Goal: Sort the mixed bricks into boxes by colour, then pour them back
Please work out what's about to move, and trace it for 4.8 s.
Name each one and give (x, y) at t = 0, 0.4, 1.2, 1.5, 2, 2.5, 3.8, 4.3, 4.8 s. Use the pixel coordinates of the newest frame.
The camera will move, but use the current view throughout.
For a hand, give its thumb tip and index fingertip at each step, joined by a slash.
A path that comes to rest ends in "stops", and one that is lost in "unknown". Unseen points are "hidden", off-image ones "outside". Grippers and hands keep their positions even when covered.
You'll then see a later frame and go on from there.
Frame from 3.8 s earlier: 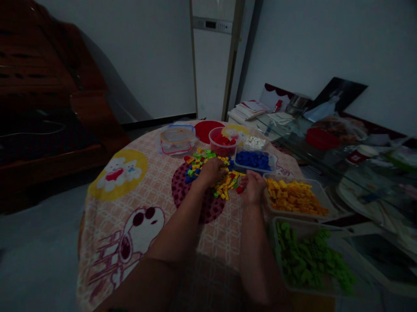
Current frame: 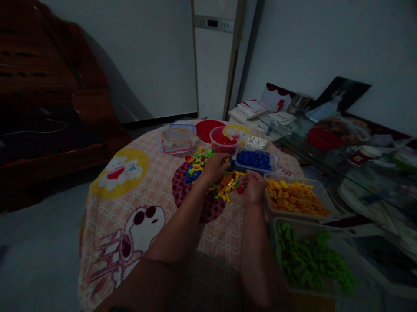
left hand: (227, 165)/(230, 157) (188, 176)/(189, 167) (202, 165)/(204, 163) (199, 156)/(202, 153) (245, 171)/(248, 156) (204, 162)/(206, 159) (237, 167)/(241, 156) (239, 170)/(243, 157) (203, 173)/(207, 169)

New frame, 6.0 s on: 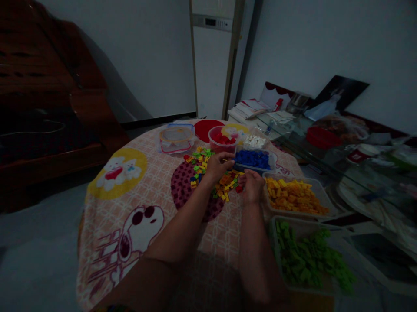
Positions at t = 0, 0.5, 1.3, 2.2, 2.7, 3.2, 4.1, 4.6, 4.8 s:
small blue brick: (233, 159) (246, 171) hidden hidden hidden hidden hidden hidden hidden
small blue brick: hidden hidden hidden hidden hidden hidden (196, 177) (205, 171) (208, 168)
left hand: (234, 162)/(234, 157) (239, 164)/(240, 149) (211, 155)/(214, 151) (193, 172)/(193, 174) (192, 180)/(189, 180) (215, 161)/(214, 161) (210, 157)/(211, 157) (202, 177)/(199, 176) (201, 173)/(202, 173)
right hand: (246, 172)/(245, 171) (246, 172)/(245, 171) (234, 175)/(234, 171) (250, 166)/(248, 164) (247, 168)/(244, 168) (247, 168)/(244, 169) stops

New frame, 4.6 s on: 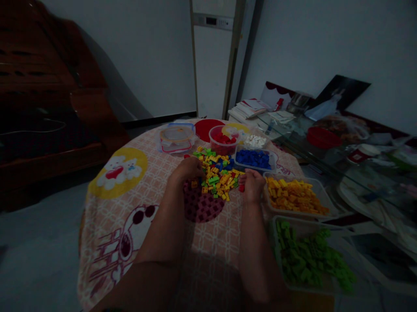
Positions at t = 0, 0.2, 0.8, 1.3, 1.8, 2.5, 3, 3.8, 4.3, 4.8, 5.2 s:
small blue brick: (205, 170) (209, 168) (221, 159) (233, 163) hidden hidden hidden hidden hidden hidden hidden
small blue brick: hidden hidden hidden hidden (221, 165) (219, 165) (231, 161) hidden hidden hidden hidden
left hand: (202, 176)/(199, 176) (202, 173)/(202, 172) (222, 161)/(219, 160) (228, 164)/(228, 162) (217, 162)/(220, 159) (217, 169)/(221, 166) (233, 166)/(231, 160) (222, 162)/(224, 158) (229, 169)/(234, 157) (229, 166)/(230, 163) (223, 169)/(226, 167)
right hand: (247, 171)/(244, 171) (247, 171)/(244, 171) (239, 165)/(236, 168) (243, 165)/(241, 166) (251, 165)/(251, 162) (246, 166)/(243, 166) (233, 168)/(232, 164) (250, 165)/(253, 161) (249, 167)/(247, 165) stops

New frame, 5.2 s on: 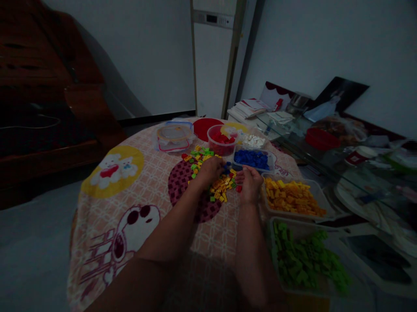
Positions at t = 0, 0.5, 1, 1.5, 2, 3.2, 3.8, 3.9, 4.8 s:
small blue brick: hidden hidden (227, 170) (230, 171) (232, 171) (236, 168) hidden hidden hidden
left hand: (221, 169)/(224, 168) (230, 171)/(231, 167) (220, 163)/(223, 159) (227, 172)/(231, 171) (230, 173)/(231, 172) (236, 167)/(234, 166) (217, 162)/(220, 161) (210, 161)/(214, 160) (211, 168)/(214, 166)
right hand: (245, 168)/(243, 167) (234, 166)/(233, 166) (248, 164)/(251, 163) (249, 166)/(247, 164) (247, 168)/(246, 165) (241, 166)/(239, 167) (253, 164)/(253, 166) (254, 165)/(256, 164) (251, 167)/(249, 165)

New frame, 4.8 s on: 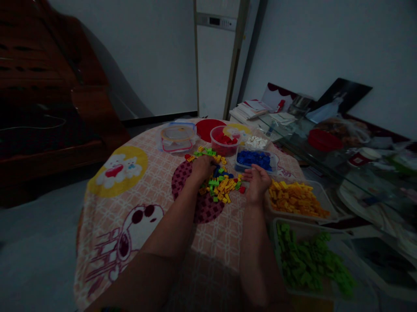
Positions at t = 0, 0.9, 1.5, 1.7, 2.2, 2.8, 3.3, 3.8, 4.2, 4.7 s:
small blue brick: (216, 167) (238, 167) hidden hidden hidden hidden hidden hidden hidden hidden
small blue brick: hidden hidden (218, 172) (221, 170) (221, 169) (228, 165) (236, 164) hidden hidden hidden
left hand: (213, 168)/(216, 166) (234, 170)/(235, 167) (217, 166)/(221, 164) (218, 168)/(225, 166) (219, 172)/(224, 167) (227, 167)/(227, 164) (237, 166)/(234, 163) (241, 174)/(243, 176) (256, 194)/(258, 193) (258, 201)/(259, 199)
right hand: (253, 168)/(252, 166) (239, 168)/(237, 168) (259, 165)/(266, 160) (259, 165)/(271, 158) (256, 171)/(272, 154) (252, 164)/(250, 161) (238, 167)/(238, 165) (264, 165)/(266, 160) (300, 170)/(301, 161) (305, 178)/(315, 169)

